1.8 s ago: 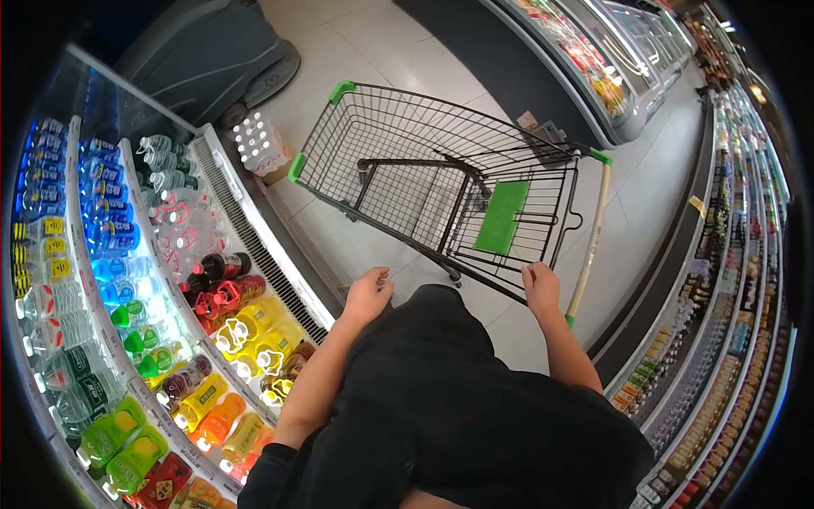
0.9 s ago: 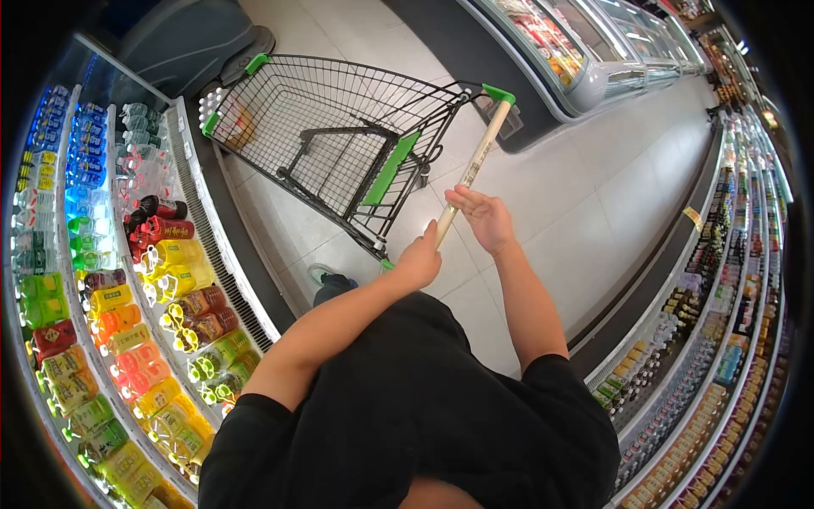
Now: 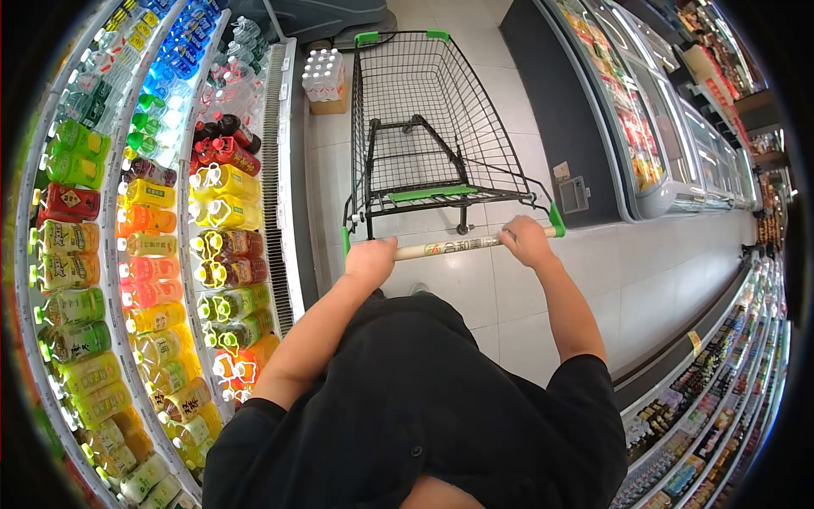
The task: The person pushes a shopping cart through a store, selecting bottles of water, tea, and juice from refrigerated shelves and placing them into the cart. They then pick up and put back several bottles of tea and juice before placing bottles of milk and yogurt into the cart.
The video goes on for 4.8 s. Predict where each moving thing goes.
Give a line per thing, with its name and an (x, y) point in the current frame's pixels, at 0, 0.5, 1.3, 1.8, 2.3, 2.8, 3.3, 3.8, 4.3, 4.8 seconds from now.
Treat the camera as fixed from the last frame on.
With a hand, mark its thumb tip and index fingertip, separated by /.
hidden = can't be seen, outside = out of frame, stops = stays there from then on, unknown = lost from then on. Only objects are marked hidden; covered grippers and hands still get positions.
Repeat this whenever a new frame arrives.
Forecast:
black wire shopping cart with green trim: (420, 140) (411, 110) (448, 58) (468, 67) (483, 114) (496, 146) (499, 173) (471, 148) (464, 135) (465, 130)
left hand: (388, 257)/(387, 250) (338, 191)/(339, 189) (364, 80)/(361, 77) (362, 56)/(360, 52) (381, 45)/(384, 42) (451, 35)/(455, 33) (522, 58)/(525, 57) (535, 61)/(539, 64) (505, 38)/(510, 44) (521, 42)/(526, 43)
right hand: (499, 236)/(505, 228) (484, 218)/(492, 216) (483, 125)/(488, 126) (451, 128)/(457, 131) (387, 139)/(389, 142) (396, 85)/(396, 87) (437, 53)/(434, 55) (454, 18)/(448, 21) (460, 10)/(457, 12) (473, 3)/(472, 5)

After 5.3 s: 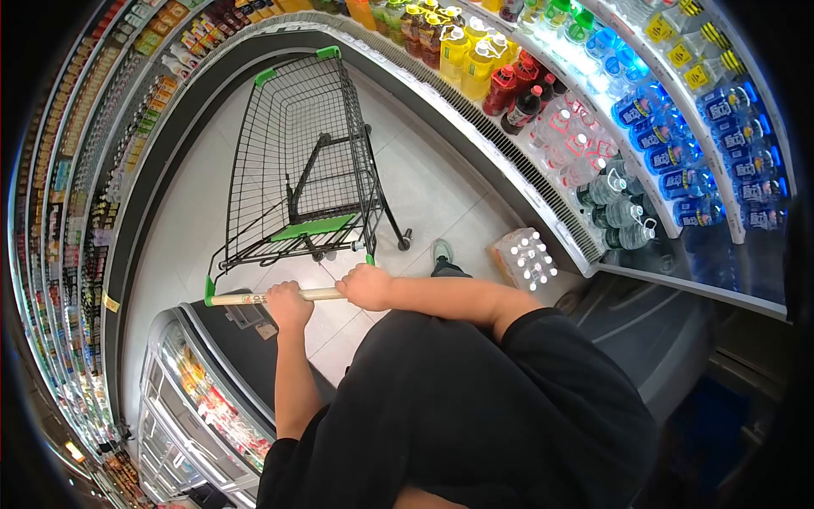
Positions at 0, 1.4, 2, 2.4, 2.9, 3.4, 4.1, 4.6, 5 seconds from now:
black wire shopping cart with green trim: (301, 178) (283, 212) stops
large water bottle with green label: (603, 188) (603, 188) (603, 188) (603, 188) (600, 187) (590, 211) (556, 240) (480, 198) (333, 170)
left hand: (300, 296)/(298, 296) (323, 332)/(316, 312) (541, 285)/(540, 276) (559, 260)/(556, 254) (592, 213)/(586, 209) (592, 192)/(599, 206) (569, 233)/(558, 234) (500, 213)/(471, 202) (330, 178)/(315, 178)
right hand: (352, 301)/(350, 290) (454, 323)/(448, 307) (587, 302)/(590, 295) (603, 274)/(606, 267) (609, 187)/(621, 175) (595, 214)/(602, 204) (573, 237)/(571, 240) (511, 218)/(510, 194) (344, 182)/(350, 148)

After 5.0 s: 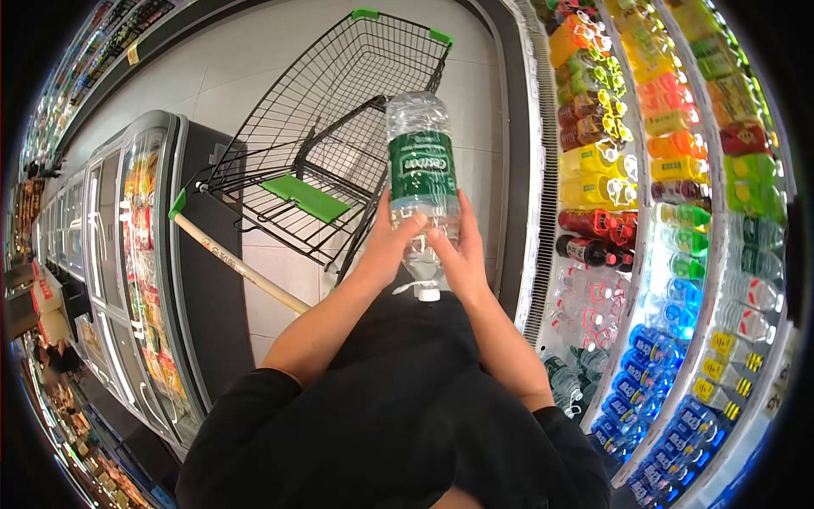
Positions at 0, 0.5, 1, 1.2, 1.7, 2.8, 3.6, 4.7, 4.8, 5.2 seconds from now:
large water bottle with green label: (422, 185) (347, 176) (362, 193) (363, 192) (357, 186) stops
red-labeled herbal tea bottle: (581, 221) (581, 221) (581, 221) (581, 221) (581, 221) (579, 222) (539, 180) (335, 177) (340, 172) (340, 172)
left hand: (421, 216)/(404, 184) (342, 164)/(347, 176) (364, 181)/(360, 192) (363, 176)/(358, 188) (340, 170)/(336, 174) (587, 207)/(584, 219) (562, 163)/(554, 166) (334, 155)/(334, 169) (338, 150)/(342, 165) (330, 176)/(321, 191)
right hand: (429, 231)/(458, 194) (331, 180)/(364, 171) (332, 186)/(355, 188) (329, 194)/(353, 187) (465, 241)/(471, 234) (594, 215)/(601, 214) (563, 166)/(554, 173) (319, 161)/(334, 159) (324, 159)/(337, 158) (368, 118)/(367, 111)

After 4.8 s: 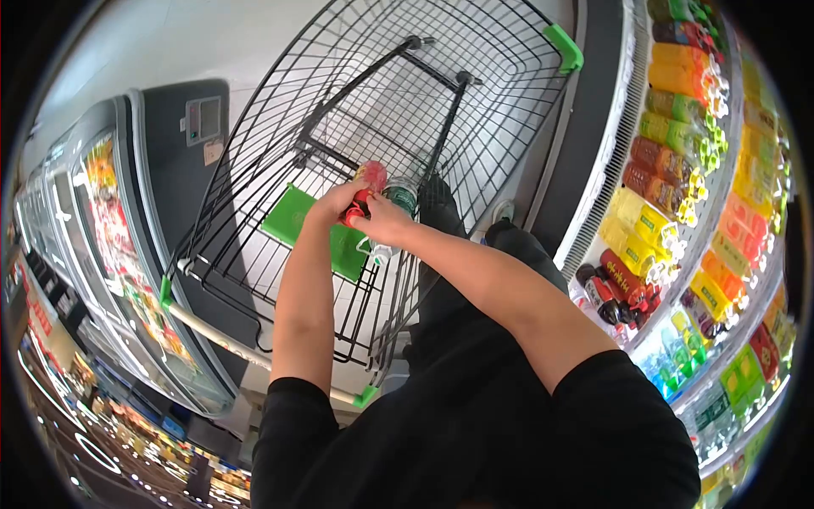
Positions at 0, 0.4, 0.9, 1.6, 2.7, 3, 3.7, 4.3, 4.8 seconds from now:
large yellow drink bottle: (626, 243) (626, 243) (626, 243) (626, 251) (593, 226) (498, 167) (336, 177) (334, 185) (338, 184)
left hand: (366, 180)/(370, 196) (351, 194)/(338, 202) (353, 187)/(341, 183) (620, 246)/(615, 224) (625, 274)/(604, 235) (530, 270)/(479, 212) (327, 175)/(322, 186) (319, 179)/(299, 179) (613, 211)/(609, 193)
right hand: (352, 221)/(367, 203) (435, 254)/(430, 221) (615, 288)/(620, 281) (643, 276)/(656, 272) (631, 274)/(633, 250) (556, 270)/(570, 202) (321, 188)/(342, 180) (416, 234)/(411, 213) (655, 262)/(670, 266)

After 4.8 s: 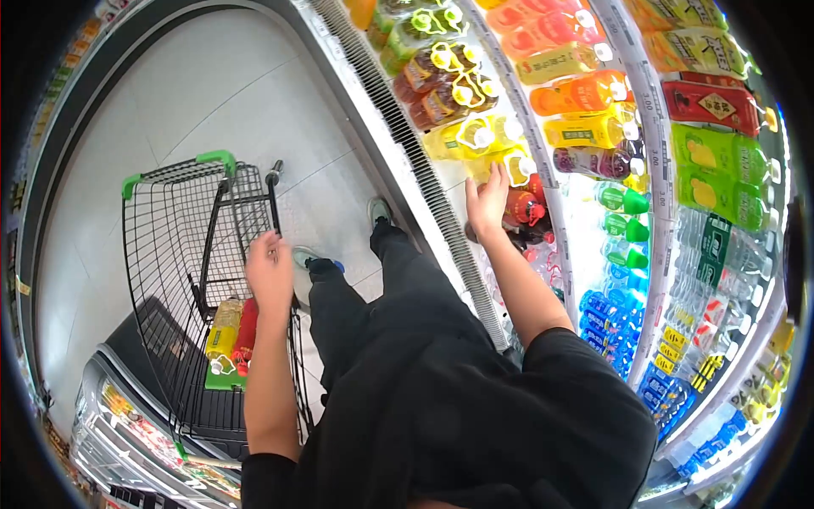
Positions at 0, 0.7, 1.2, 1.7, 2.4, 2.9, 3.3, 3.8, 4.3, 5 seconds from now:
black wire shopping cart with green trim: (214, 286) (214, 286) (214, 286) (214, 286) (214, 286) (214, 286) (214, 286) (230, 320) (226, 324) (193, 330)
large yellow drink bottle: (458, 140) (441, 158) (431, 186) (262, 261) (196, 360) (200, 344) (202, 343) (121, 238) stops
left hand: (281, 243)/(272, 232) (446, 135)/(446, 151) (441, 187)/(412, 195) (254, 334)/(219, 303) (180, 375)/(183, 369) (191, 345)/(198, 347) (186, 354)/(190, 360) (214, 422)/(209, 422) (281, 467)/(270, 466) (275, 483)/(277, 482)
right hand: (469, 180)/(496, 162) (474, 157)/(464, 160) (444, 184)/(436, 179) (257, 312)/(254, 258) (194, 361)/(195, 347) (209, 369)/(203, 349) (238, 353)/(230, 338) (270, 363)/(276, 344) (259, 364)/(270, 340) (272, 416)/(257, 385)

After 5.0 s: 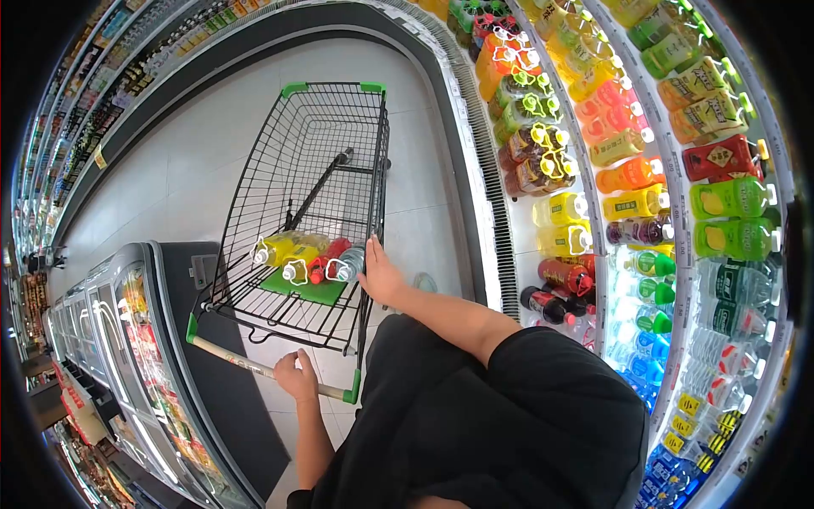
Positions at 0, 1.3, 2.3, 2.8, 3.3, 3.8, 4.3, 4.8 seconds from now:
black wire shopping cart with green trim: (315, 210) (328, 139) (316, 105) (328, 108) stops
large brown iced tea bottle with yellow cap: (532, 177) (532, 177) (532, 177) (532, 177) (518, 201) (497, 214) (432, 125) (334, 121)
left hand: (300, 353)/(300, 358) (358, 253)/(349, 257) (290, 189)/(281, 198) (442, 124)/(431, 128) (529, 155)/(512, 162) (510, 173)/(499, 176) (426, 72)/(411, 78) (321, 69)/(324, 80)
right hand: (361, 275)/(371, 241) (337, 260)/(336, 235) (432, 140)/(435, 131) (539, 163)/(554, 157) (535, 173)/(543, 174) (519, 182)/(506, 179) (441, 73)/(445, 74) (335, 85)/(345, 87)

